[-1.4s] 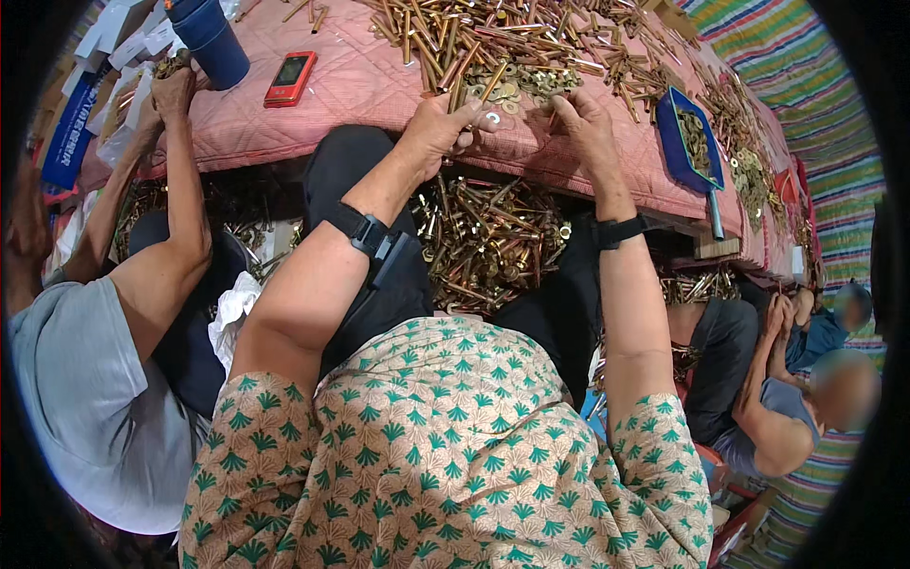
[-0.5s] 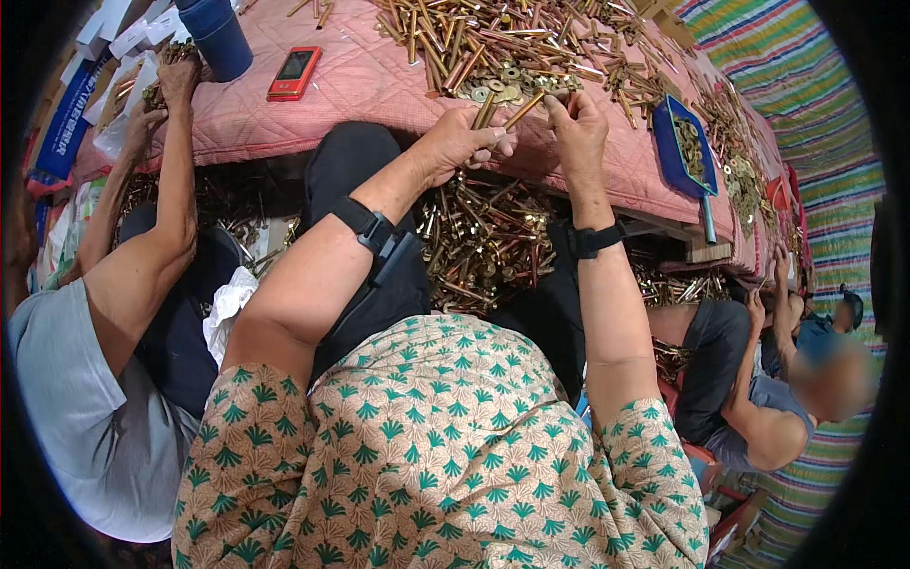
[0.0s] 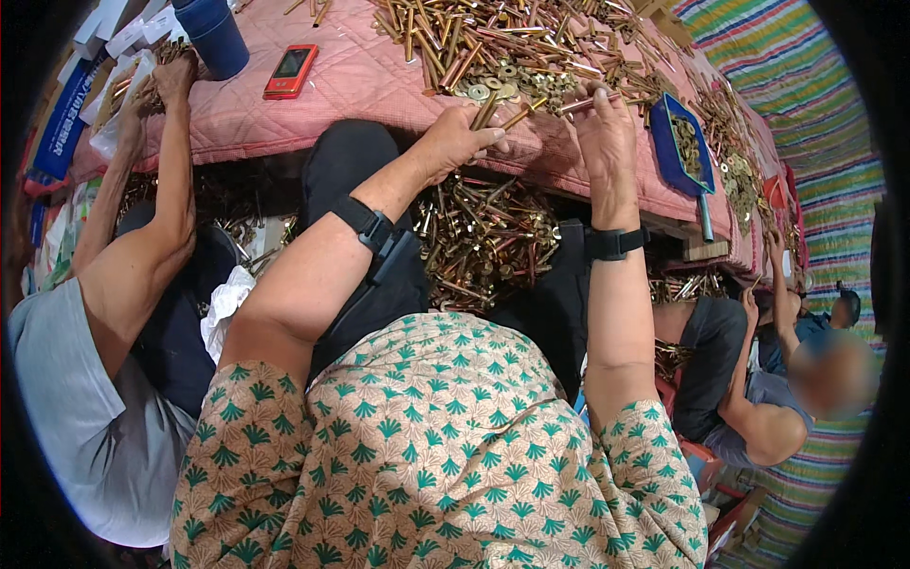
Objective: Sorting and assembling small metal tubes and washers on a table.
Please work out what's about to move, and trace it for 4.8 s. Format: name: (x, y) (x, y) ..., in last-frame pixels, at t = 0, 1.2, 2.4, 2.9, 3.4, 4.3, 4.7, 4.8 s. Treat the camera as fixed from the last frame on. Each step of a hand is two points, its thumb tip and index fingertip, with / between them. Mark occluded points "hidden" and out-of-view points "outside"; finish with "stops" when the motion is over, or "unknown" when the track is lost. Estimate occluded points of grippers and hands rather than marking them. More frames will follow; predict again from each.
bunch of brass bolts: (485, 111) (487, 112) (466, 99) (478, 106) (484, 110) (485, 114) (487, 118) (492, 126)
copper-colored metal tube: (580, 104) (535, 121) (506, 95) (524, 110) (532, 118) (531, 124) (532, 130) hidden
left hand: (504, 131)/(506, 127) (514, 131)/(516, 133) (494, 110)/(494, 107) (503, 125)/(502, 123) (507, 131)/(507, 130) (508, 136)/(508, 135) (508, 140)/(509, 139) (511, 148)/(512, 146)
right hand: (598, 89)/(589, 83) (526, 118)/(524, 118) (543, 92)/(545, 84) (559, 99)/(555, 85) (565, 106)/(558, 93) (557, 102)/(555, 105) (561, 115)/(562, 121) (565, 120)/(564, 123)

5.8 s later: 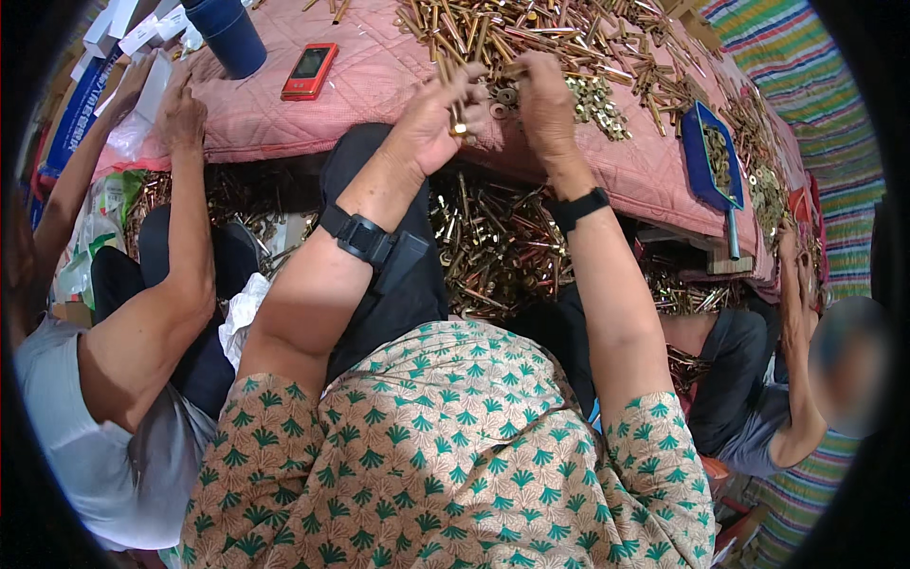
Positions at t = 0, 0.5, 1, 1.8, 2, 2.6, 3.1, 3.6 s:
bunch of brass bolts: (455, 102) (480, 103) (469, 93) (503, 113) stops
left hand: (460, 73)/(483, 72) (493, 96)/(503, 100) (480, 79)/(494, 79) (527, 138)/(527, 135) (527, 143)/(530, 144) (524, 137)/(527, 138) stops
right hand: (521, 77)/(517, 65) (550, 104)/(548, 88) (511, 102)/(517, 89) (563, 102)/(563, 101) (570, 106)/(572, 106) (544, 129)/(548, 123) (578, 79)/(566, 62) (580, 73)/(582, 61)

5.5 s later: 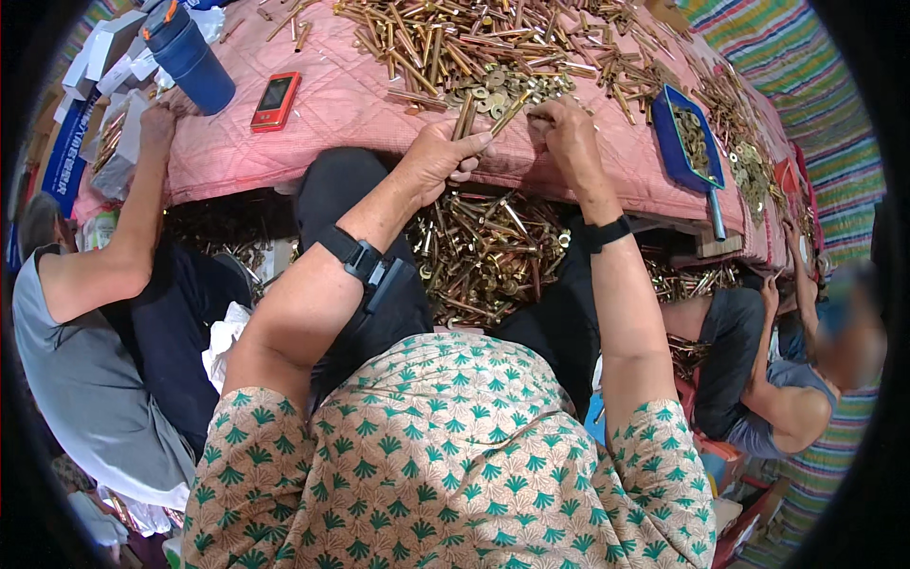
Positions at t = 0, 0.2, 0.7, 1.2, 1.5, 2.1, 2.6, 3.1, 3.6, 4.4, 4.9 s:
bunch of brass bolts: (465, 118) (464, 119) (473, 123) (478, 130) (478, 130) (487, 149) (461, 127) (489, 126) (491, 130) (482, 117) (488, 128)
brass metal tube: (509, 115) (508, 118) (519, 127) (520, 138) (521, 138) (532, 164) hidden hidden hidden hidden hidden
left hand: (488, 134)/(488, 132) (489, 137)/(488, 135) (495, 146)/(494, 143) (497, 154)/(497, 150) (498, 155)/(498, 151) (505, 176)/(509, 171) (475, 118)/(491, 120) (497, 151)/(504, 146) (503, 152)/(510, 148) (490, 132)/(500, 135) (499, 145)/(505, 144)
right hand: (543, 121)/(537, 109) (545, 112)/(543, 103) (552, 112)/(547, 99) (550, 118)/(548, 114) (545, 116)/(549, 120) (560, 125)/(553, 126) (499, 113)/(507, 105) (526, 107)/(522, 102) (525, 118)/(526, 108) (524, 72)/(534, 68) (599, 76)/(593, 79)

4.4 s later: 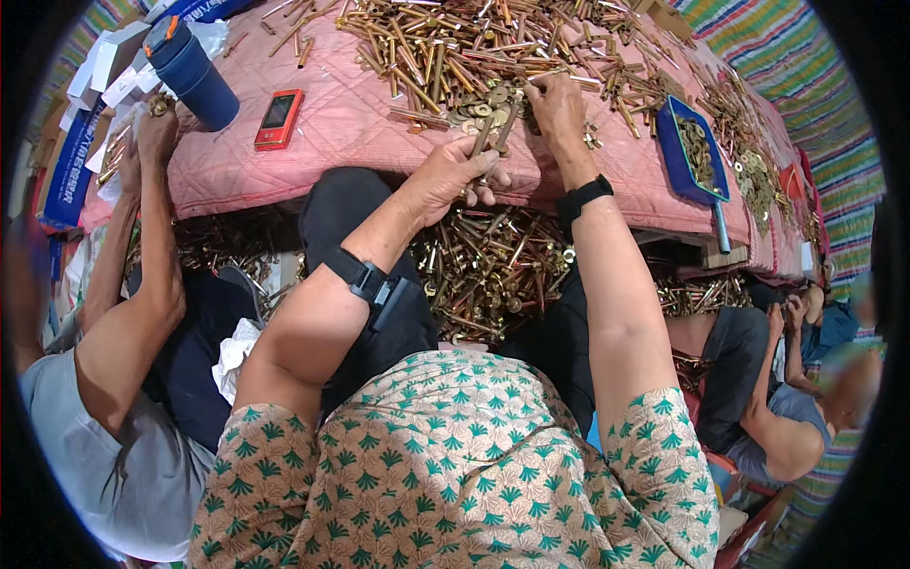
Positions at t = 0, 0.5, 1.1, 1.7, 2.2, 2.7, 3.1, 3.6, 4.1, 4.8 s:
bunch of brass bolts: (486, 135) (492, 146) (497, 156) (495, 142) (486, 130) (488, 131) (489, 135) (492, 139) (495, 140) (497, 143)
copper-colored metal tube: hidden (570, 111) (564, 131) (524, 153) (515, 133) (517, 137) (522, 138) (526, 145) (527, 149) (528, 156)
left hand: (494, 151)/(504, 153) (503, 163)/(509, 162) (503, 175)/(502, 178) (502, 163)/(505, 163) (494, 149)/(497, 151) (496, 151)/(498, 153) (496, 154)/(501, 153) (499, 160)/(500, 161) (500, 165)/(501, 166) (502, 168)/(500, 173)
right hand: (529, 87)/(539, 82) (604, 91)/(597, 94) (598, 111)/(589, 114) (548, 134)/(541, 134) (546, 127)/(550, 116) (557, 124)/(558, 113) (564, 131)/(556, 119) (561, 135)/(554, 122) (562, 139)/(556, 124) (560, 142)/(555, 135)

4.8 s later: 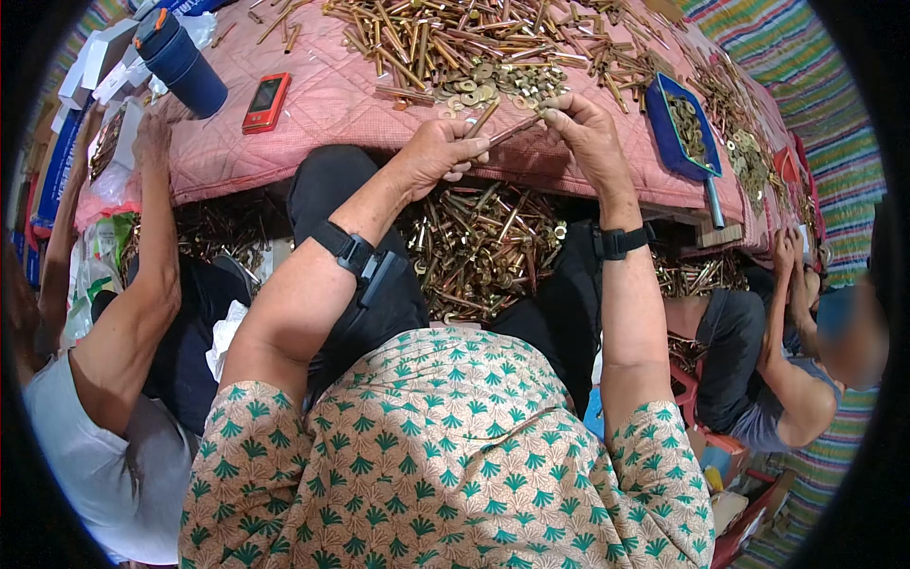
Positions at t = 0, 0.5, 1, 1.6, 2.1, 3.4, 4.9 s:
bunch of brass bolts: (483, 118) (483, 118) (484, 119) (485, 118) (486, 120) (370, 78) (481, 113)
left hand: (489, 142)/(487, 147) (489, 141)/(486, 148) (488, 142)/(491, 146) (490, 142)/(491, 148) (490, 140)/(491, 144) (378, 86)/(394, 80) (472, 127)/(483, 135)
right hand: (546, 115)/(541, 109) (548, 110)/(543, 107) (550, 114)/(541, 102) (543, 112)/(541, 107) (542, 110)/(540, 109) (468, 93)/(470, 86) (505, 102)/(506, 94)

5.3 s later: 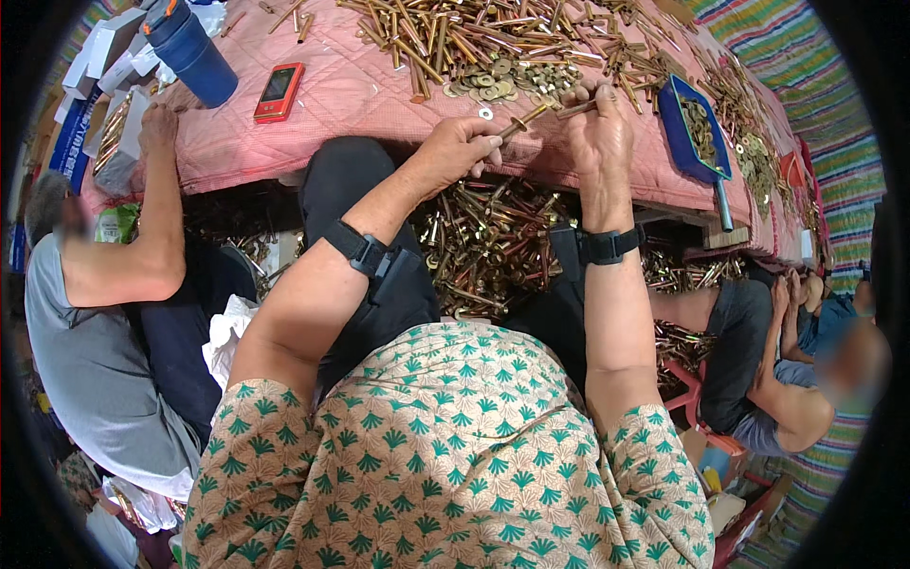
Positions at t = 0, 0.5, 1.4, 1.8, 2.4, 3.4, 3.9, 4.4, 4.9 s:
copper-colored metal tube: (576, 110) (569, 116) (515, 107) (519, 110) (535, 125) (537, 135) (536, 136) (534, 137) (535, 143)
left hand: (500, 142)/(508, 143) (503, 149)/(509, 146) (496, 123)/(503, 125) (497, 128)/(502, 127) (505, 141)/(514, 140) (508, 148)/(514, 151) stops
right hand: (607, 85)/(597, 83) (600, 92)/(588, 91) (580, 107)/(574, 103) (563, 110)/(565, 104) (569, 117)/(565, 99) (571, 125)/(563, 109) (570, 122)/(568, 121) (561, 116)/(562, 121) (568, 125)/(569, 131)

